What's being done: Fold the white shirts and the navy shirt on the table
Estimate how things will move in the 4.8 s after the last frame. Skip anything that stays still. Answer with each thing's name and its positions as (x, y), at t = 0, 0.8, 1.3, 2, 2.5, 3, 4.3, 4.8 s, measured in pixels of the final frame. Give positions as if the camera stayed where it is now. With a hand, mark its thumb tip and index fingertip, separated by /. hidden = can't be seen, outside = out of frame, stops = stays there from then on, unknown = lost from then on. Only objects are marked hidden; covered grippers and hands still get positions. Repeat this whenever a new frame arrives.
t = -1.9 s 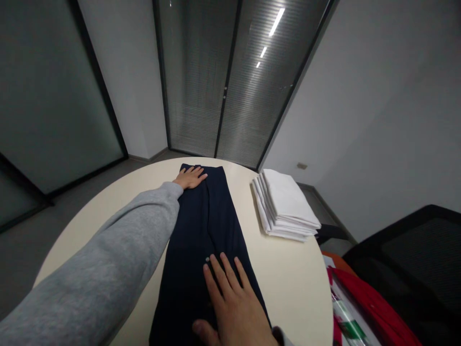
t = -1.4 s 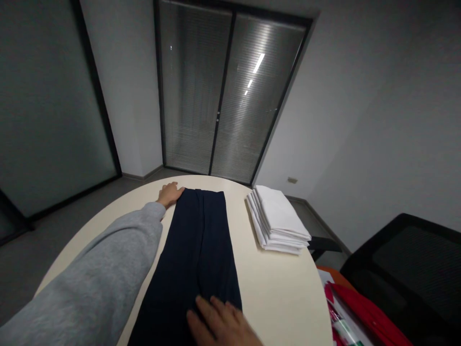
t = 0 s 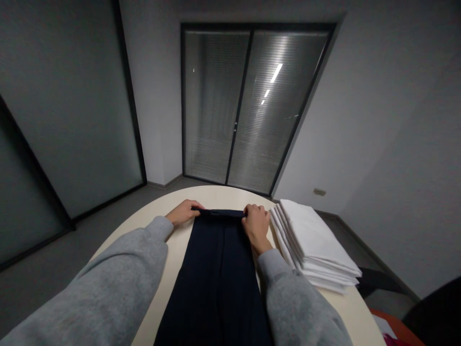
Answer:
navy shirt: (218, 274) (215, 307) (209, 296) outside outside outside outside outside
left hand: (198, 216)/(205, 214) (211, 225)/(213, 220) (219, 242)/(220, 225) (208, 270)/(217, 256) unknown
right hand: (247, 218)/(243, 214) (248, 252)/(239, 247) (237, 239)/(225, 231) (232, 245)/(226, 234) unknown

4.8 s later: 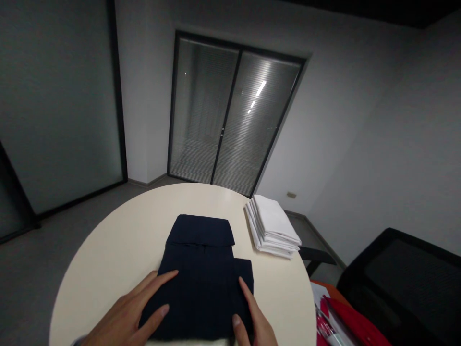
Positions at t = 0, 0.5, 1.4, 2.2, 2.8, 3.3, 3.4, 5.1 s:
navy shirt: (200, 276) (202, 280) (202, 285) (200, 283) (203, 272) (215, 271) (207, 265) (201, 298)
left hand: (162, 302)/(171, 273) (158, 306)/(170, 282) (165, 316)/(170, 283) (167, 300)/(169, 286) (196, 317)/(207, 274) (214, 304)/(224, 273) (224, 322)/(246, 308) unknown
right hand: (239, 314)/(239, 281) (244, 319)/(248, 281) (251, 294)/(249, 280) (249, 292)/(241, 274) (209, 300)/(207, 265) (222, 248)/(223, 226) (217, 238)/(217, 219) (229, 311)/(219, 305)

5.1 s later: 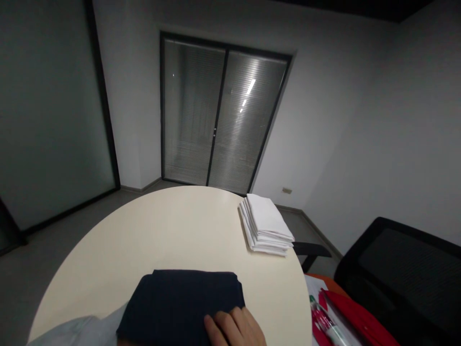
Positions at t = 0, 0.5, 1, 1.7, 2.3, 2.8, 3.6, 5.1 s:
navy shirt: (187, 308) (188, 314) (191, 316) (189, 307) (198, 299) (205, 292) (210, 296) (168, 201)
stack of folded white shirts: (266, 224) (266, 224) (266, 224) (266, 224) (266, 224) (266, 224) (266, 224) (165, 227)

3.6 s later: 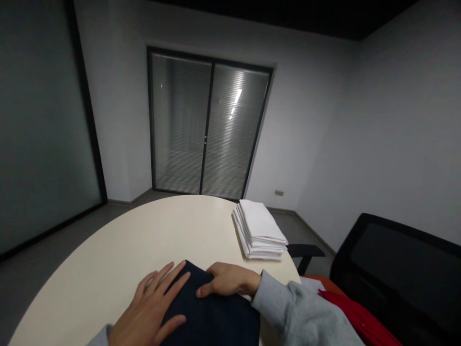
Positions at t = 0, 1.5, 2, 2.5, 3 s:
navy shirt: (205, 312) (158, 215) (149, 212) (166, 200) (211, 261)
stack of folded white shirts: (259, 230) (154, 244) (138, 233) stops
left hand: (179, 311)/(189, 275) (145, 235)/(146, 214) (140, 239)/(143, 220) (141, 184)/(145, 188) (194, 246)/(195, 231)
right hand: (197, 296)/(200, 294) (168, 222)/(174, 215) (164, 252)/(166, 238) (204, 232)/(218, 208) (234, 258)/(236, 239)

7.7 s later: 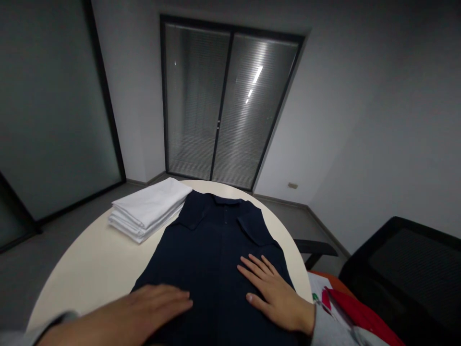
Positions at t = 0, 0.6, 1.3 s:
navy shirt: (216, 264) (234, 248) (238, 259)
left hand: (174, 319)/(197, 283) (240, 194)/(241, 188) (240, 210)/(238, 206)
right hand: (248, 296)/(237, 267) (243, 292)/(236, 265) (273, 224)/(279, 215)

